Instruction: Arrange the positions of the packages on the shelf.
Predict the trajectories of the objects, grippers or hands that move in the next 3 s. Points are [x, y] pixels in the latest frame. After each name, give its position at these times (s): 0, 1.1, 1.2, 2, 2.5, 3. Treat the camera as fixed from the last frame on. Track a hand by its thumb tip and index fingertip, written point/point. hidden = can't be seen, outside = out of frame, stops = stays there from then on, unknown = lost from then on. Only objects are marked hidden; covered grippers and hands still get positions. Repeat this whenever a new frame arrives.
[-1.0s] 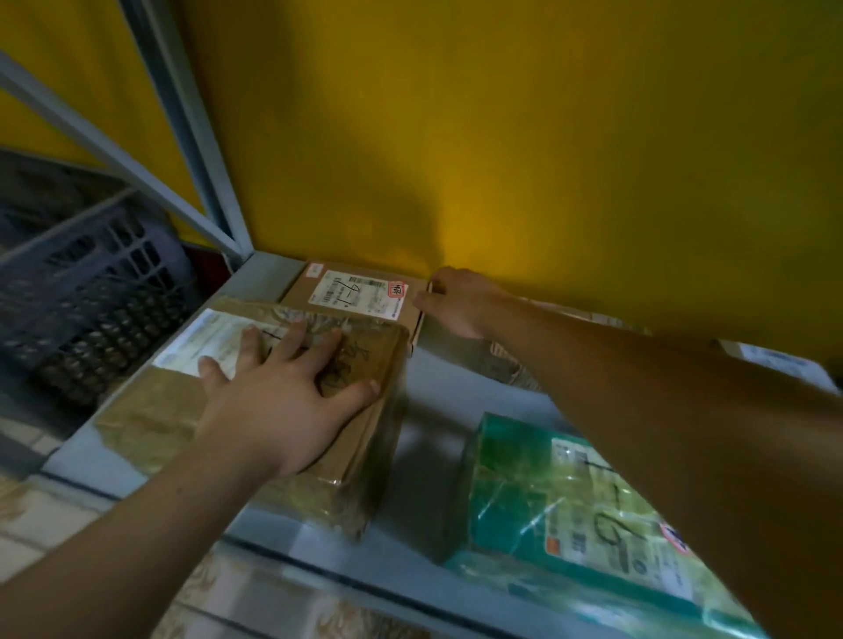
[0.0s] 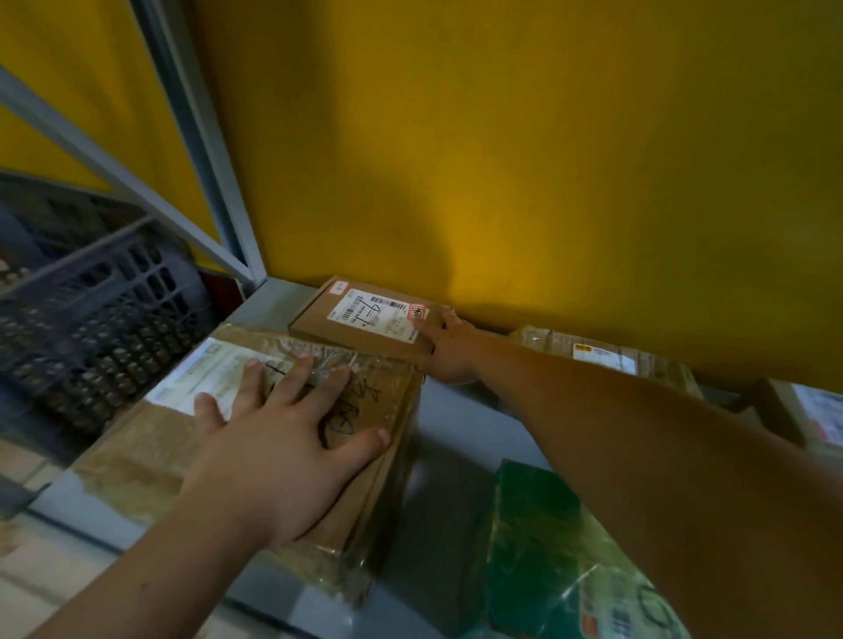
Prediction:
small flat brown cardboard box with white label and red stickers: [370, 319] [393, 330] stops
left hand: [385, 422]/[345, 351] [381, 419]/[343, 348] [381, 420]/[343, 348] [395, 463]/[347, 376] [389, 453]/[346, 377] [404, 482]/[342, 441]
right hand: [406, 357]/[418, 312] [428, 370]/[438, 324] [436, 371]/[444, 326] outside/[575, 470] outside/[550, 460] outside

